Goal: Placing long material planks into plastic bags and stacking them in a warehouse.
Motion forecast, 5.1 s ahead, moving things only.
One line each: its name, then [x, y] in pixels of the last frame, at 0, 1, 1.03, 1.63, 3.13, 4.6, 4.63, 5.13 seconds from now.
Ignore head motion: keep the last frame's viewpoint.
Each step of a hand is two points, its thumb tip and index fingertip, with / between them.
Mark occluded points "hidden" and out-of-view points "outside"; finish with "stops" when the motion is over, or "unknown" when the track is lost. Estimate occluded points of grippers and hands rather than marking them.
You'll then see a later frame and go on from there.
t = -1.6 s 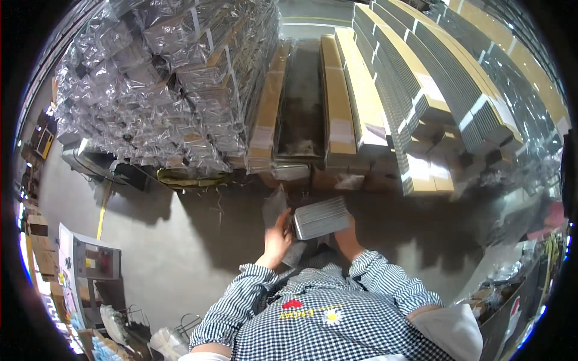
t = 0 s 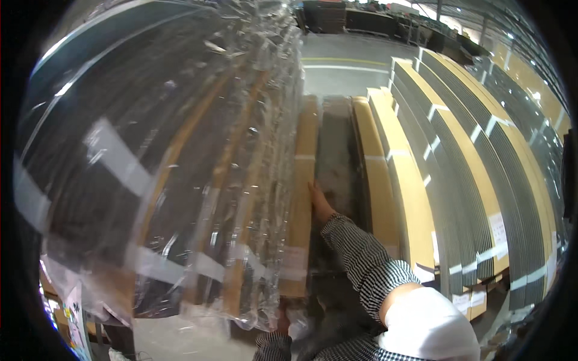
long brown cardboard plank bundle: [301, 194] [288, 200] [288, 200] [288, 200] [288, 200] [288, 200] [288, 200] hidden
long brown cardboard plank bundle: [406, 180] [406, 242] [400, 259] [420, 345] [390, 222] [384, 322] [369, 303] [300, 211]
bunch of clear plastic bags: [296, 325] outside outside outside [329, 329] outside outside outside
left hand: [285, 307]/[282, 298] outside outside outside [355, 318]/[352, 321] outside outside [318, 359]/[322, 351]
right hand: [309, 183]/[306, 182] [389, 326]/[400, 312] [378, 344]/[389, 329] outside [391, 309]/[387, 312] [335, 353]/[336, 340] [336, 347]/[341, 332] [320, 188]/[310, 186]

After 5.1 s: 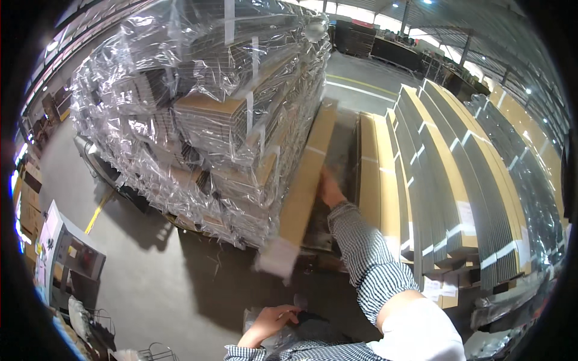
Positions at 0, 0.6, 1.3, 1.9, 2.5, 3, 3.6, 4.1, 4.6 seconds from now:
long brown cardboard plank bundle: [303, 185] [291, 183] stops
long brown cardboard plank bundle: [368, 171] [365, 182] [365, 257] [365, 257] [365, 257] [365, 257] [365, 224] [386, 227] [330, 331]
bunch of clear plastic bags: [271, 332] [280, 315] [295, 351] outside [321, 357] [300, 309] [300, 296] [298, 304] [292, 340]
left hand: [293, 317]/[298, 311] [265, 297]/[270, 289] [292, 341]/[286, 329] [308, 348]/[307, 353] [312, 348]/[313, 346] [322, 326]/[326, 325] [327, 298]/[323, 304] [322, 300]/[325, 284] [298, 319]/[308, 310]
right hand: [323, 167]/[315, 167] [350, 247]/[361, 235] [320, 336]/[320, 335] [352, 347]/[343, 350] [350, 354]/[350, 350] [360, 327]/[359, 324] [358, 299]/[354, 302] [358, 294]/[357, 289] [352, 309]/[353, 309]

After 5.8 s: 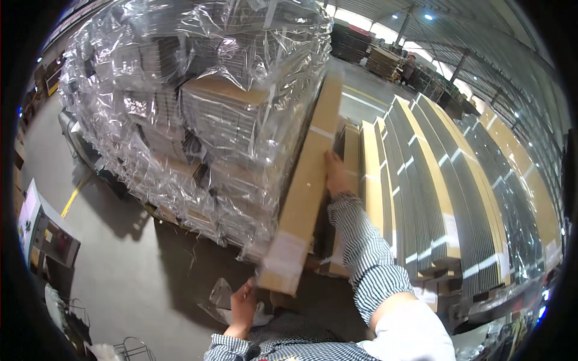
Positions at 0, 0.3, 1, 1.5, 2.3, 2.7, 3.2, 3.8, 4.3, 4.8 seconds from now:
long brown cardboard plank bundle: [307, 180] [293, 176] [291, 172] stops
long brown cardboard plank bundle: [371, 180] [371, 180] [373, 201] [360, 254] [360, 254] [360, 254] [364, 241] [392, 213] [335, 317] outside
bunch of clear plastic bags: [230, 305] [259, 291] [289, 330] outside [310, 357] [304, 336] [295, 296] [285, 299] [288, 298] outside
left hand: [252, 290]/[254, 278] [260, 269]/[252, 252] [276, 307]/[279, 289] [274, 333]/[277, 314] [305, 347]/[303, 345] [319, 333]/[322, 332] [326, 291]/[324, 297] [319, 303]/[320, 293] [308, 319]/[317, 311] outside
right hand: [324, 153]/[324, 152] [313, 163]/[317, 156] [356, 269]/[370, 255] [288, 353]/[297, 347] [341, 356]/[341, 357] [350, 337]/[350, 336] [358, 294]/[355, 298] [348, 300]/[348, 296] [354, 301]/[354, 298] [290, 337]/[299, 321]

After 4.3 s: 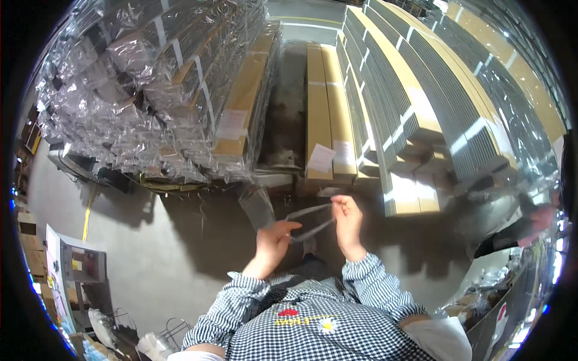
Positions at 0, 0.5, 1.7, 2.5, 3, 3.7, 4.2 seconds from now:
long brown cardboard plank bundle: [312, 223] [317, 275] [241, 93] stops
bunch of clear plastic bags: [259, 209] [241, 349] [220, 228] [256, 268] [263, 268] [294, 281] [287, 260]
left hand: [286, 231]/[293, 219] [170, 308]/[205, 318] [216, 217]/[216, 205] [233, 246]/[235, 229] [236, 245]/[240, 225] [283, 268]/[278, 275] [298, 248]/[301, 246]
right hand: [334, 205]/[333, 201] [291, 264]/[293, 243] [301, 148]/[310, 134] [273, 260]/[281, 251] [280, 254]/[281, 253] [324, 273]/[326, 275] [333, 247]/[332, 244]

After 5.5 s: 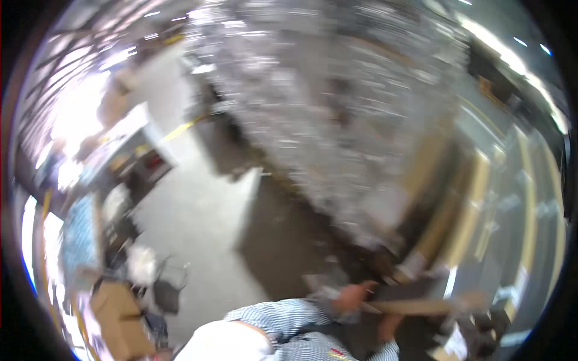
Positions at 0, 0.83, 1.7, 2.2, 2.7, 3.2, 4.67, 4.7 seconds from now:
long brown cardboard plank bundle: [415, 307] hidden [471, 206] [424, 158] stops
long brown cardboard plank bundle: hidden hidden hidden [464, 190] [451, 217] [422, 256] stops
bunch of clear plastic bags: [327, 287] hidden [321, 293] [344, 262] [351, 275] [325, 310] [333, 283] [335, 284]
left hand: [369, 300]/[378, 285] [294, 325]/[299, 330] [344, 250]/[356, 240] [343, 246]/[355, 237] [344, 246]/[354, 240] [335, 276]/[343, 265] [353, 288]/[353, 285] [358, 286]/[358, 283]
right hand: [398, 308]/[403, 302] [346, 284]/[356, 272] [497, 148]/[498, 145] [443, 175]/[446, 168] [396, 271]/[416, 263] [334, 317]/[344, 316] [381, 308]/[381, 307] [382, 307]/[383, 306]

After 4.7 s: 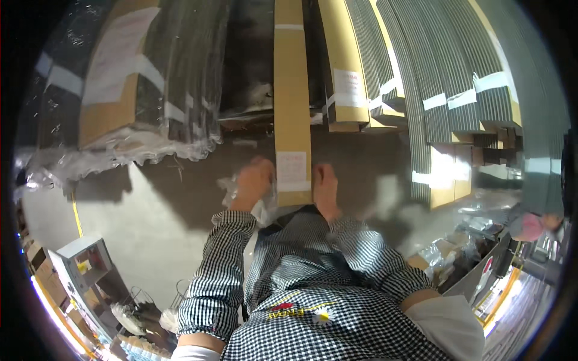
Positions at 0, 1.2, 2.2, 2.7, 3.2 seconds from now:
long brown cardboard plank bundle: [292, 99] [295, 11] [293, 335] outside outside
bunch of clear plastic bags: [248, 199] [245, 184] outside [192, 213] [171, 203]
left hand: [269, 177]/[267, 174] [262, 199]/[263, 186] outside [231, 135]/[223, 109] [228, 175]/[225, 157]
right hand: [316, 172]/[316, 170] [310, 182]/[305, 173] [270, 259]/[268, 234] [338, 59]/[340, 40] outside

